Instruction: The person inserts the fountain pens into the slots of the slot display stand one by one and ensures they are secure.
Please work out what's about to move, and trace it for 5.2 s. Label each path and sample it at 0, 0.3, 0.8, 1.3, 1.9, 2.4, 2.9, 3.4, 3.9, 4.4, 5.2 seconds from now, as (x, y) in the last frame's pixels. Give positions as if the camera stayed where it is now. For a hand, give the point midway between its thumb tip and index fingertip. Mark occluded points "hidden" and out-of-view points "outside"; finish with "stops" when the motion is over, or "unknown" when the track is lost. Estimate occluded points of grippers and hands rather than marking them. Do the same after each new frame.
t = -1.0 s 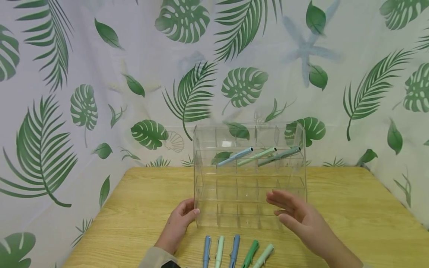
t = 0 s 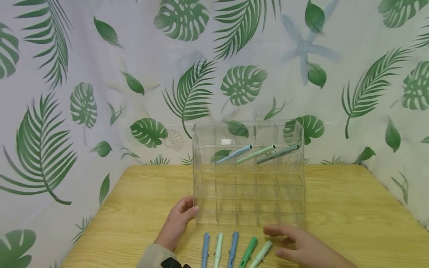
pale green fountain pen: (261, 255) (261, 255) (260, 256) (262, 258) (266, 257) (268, 253) (271, 250) (272, 247) (264, 231) (260, 206) (244, 168)
right hand: (272, 228) (269, 233) (267, 239) (268, 241) (272, 243) (276, 237) (276, 229) (278, 223) (275, 208) (273, 189) (258, 158)

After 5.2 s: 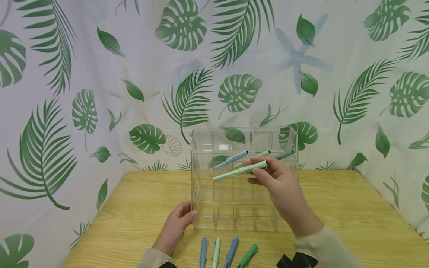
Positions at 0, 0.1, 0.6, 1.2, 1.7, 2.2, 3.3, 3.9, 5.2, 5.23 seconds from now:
pale green fountain pen: (241, 171) (239, 167) (230, 152) (221, 145) (213, 154) (210, 158) stops
right hand: (254, 162) (252, 159) (243, 146) (232, 139) (222, 148) (220, 151) (224, 149) (228, 152) (244, 186) (245, 187)

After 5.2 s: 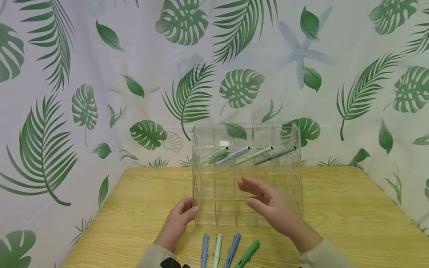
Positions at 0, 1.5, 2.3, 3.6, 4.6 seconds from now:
bright green fountain pen: (247, 255) (248, 254) (248, 258) (253, 250) (262, 228)
right hand: (247, 184) (254, 236) (254, 242) (261, 231) (270, 207)

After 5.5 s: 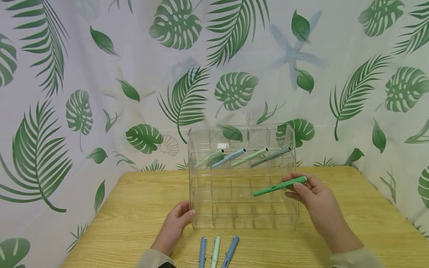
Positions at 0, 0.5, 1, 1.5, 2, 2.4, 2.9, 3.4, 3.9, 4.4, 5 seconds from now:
bright green fountain pen: (280, 187) (281, 176) (274, 183) stops
right hand: (291, 174) (291, 166) (281, 172) (277, 175) (276, 172) (280, 171) (284, 173) (290, 179) (279, 195) (260, 203) (243, 216)

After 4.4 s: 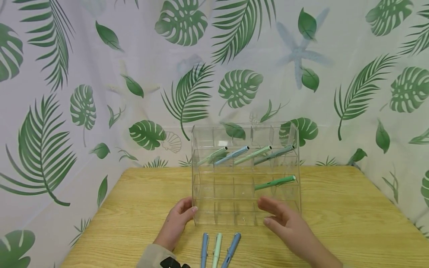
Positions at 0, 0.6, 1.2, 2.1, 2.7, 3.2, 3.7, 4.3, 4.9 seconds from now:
dark blue fountain pen: (231, 251) (231, 251) (231, 250) (233, 255) (231, 258) (235, 251) (242, 245) (246, 233) (255, 200)
right hand: (262, 201) (245, 214) (237, 225) (239, 239) (243, 242) (247, 231) (251, 221) (253, 209) (265, 184)

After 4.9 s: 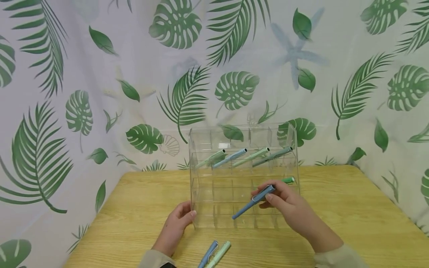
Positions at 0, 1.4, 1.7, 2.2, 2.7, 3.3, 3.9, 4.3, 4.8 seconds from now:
dark blue fountain pen: (253, 203) (255, 173) (254, 178) (251, 184) stops
right hand: (263, 186) (265, 162) (262, 169) (259, 175) (258, 173) (261, 172) (264, 175) (264, 186) (251, 199)

